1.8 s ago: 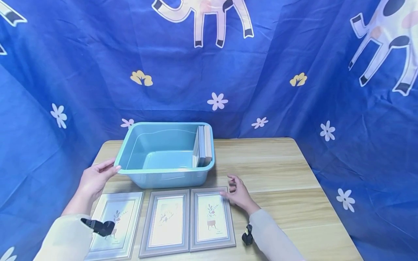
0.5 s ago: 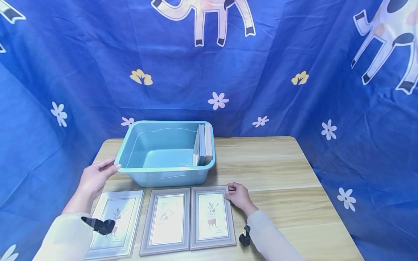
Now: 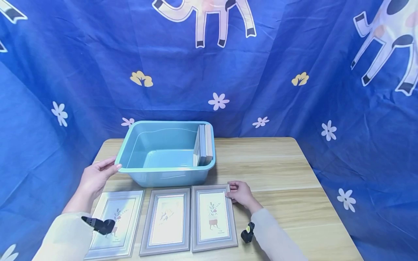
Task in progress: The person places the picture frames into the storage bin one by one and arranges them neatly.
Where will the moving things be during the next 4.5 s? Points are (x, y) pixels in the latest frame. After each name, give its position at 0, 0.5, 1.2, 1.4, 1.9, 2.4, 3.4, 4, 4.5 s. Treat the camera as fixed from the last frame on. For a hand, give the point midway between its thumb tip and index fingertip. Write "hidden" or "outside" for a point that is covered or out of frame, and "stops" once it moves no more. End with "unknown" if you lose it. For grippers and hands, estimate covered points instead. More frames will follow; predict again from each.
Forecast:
gray picture frame with potted plant print: (214, 216) (213, 214) (213, 213) (214, 213) (212, 206) (202, 189) (176, 123) (184, 117) (186, 129)
right hand: (215, 190) (214, 187) (215, 183) (216, 182) (214, 178) (212, 163) (200, 121) (196, 122) (188, 135)

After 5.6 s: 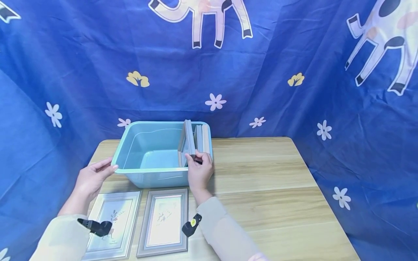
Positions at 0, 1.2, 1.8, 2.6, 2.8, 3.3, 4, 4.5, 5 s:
right hand: (178, 153) (176, 157) (176, 158) (181, 160) (181, 160) (182, 158) (197, 147) (203, 147) (202, 151)

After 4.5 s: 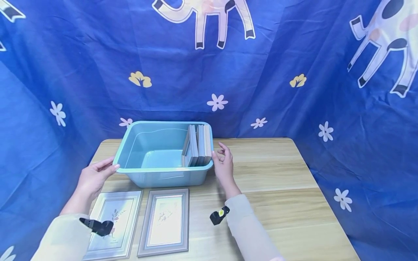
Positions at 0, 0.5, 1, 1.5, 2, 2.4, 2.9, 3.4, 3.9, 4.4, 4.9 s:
left hand: (104, 161) (104, 161) (104, 161) (103, 160) (102, 161) (88, 165) (85, 180) (105, 189) (113, 190) stops

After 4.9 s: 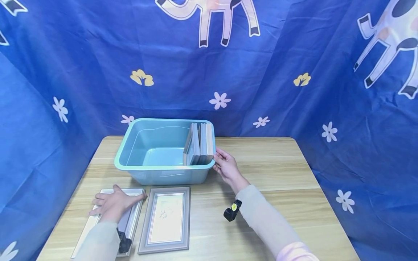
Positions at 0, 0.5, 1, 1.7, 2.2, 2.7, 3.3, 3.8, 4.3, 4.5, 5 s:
white picture frame: (111, 221) (108, 215) (104, 208) (97, 195) (83, 173) (67, 141) (120, 121) (152, 130) (166, 138) (168, 140) (175, 143)
left hand: (116, 190) (110, 183) (104, 181) (93, 176) (81, 163) (64, 136) (118, 123) (151, 132) (162, 142) (163, 145) (169, 148)

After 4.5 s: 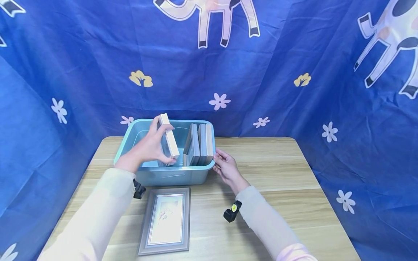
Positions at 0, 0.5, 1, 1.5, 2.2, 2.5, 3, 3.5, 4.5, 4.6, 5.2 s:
white picture frame: (168, 140) (174, 143) (179, 144) (185, 145) stops
left hand: (163, 145) (168, 148) (173, 148) (179, 149) (183, 150) (183, 149) (183, 148) (171, 142) (137, 159) (133, 165) (138, 186)

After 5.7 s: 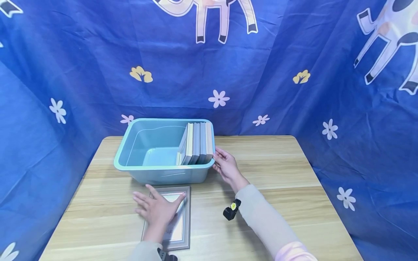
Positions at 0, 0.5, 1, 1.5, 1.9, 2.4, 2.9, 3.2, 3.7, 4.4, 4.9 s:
gray picture frame with floral print: (167, 217) (167, 217) (167, 217) (165, 216) (163, 218) (161, 216) (160, 208) (158, 202) (151, 187) (131, 151) (125, 134)
left hand: (154, 190) (161, 190) (162, 189) (161, 189) (162, 190) (164, 185) (161, 183) (158, 181) (151, 171) (135, 141) (130, 130)

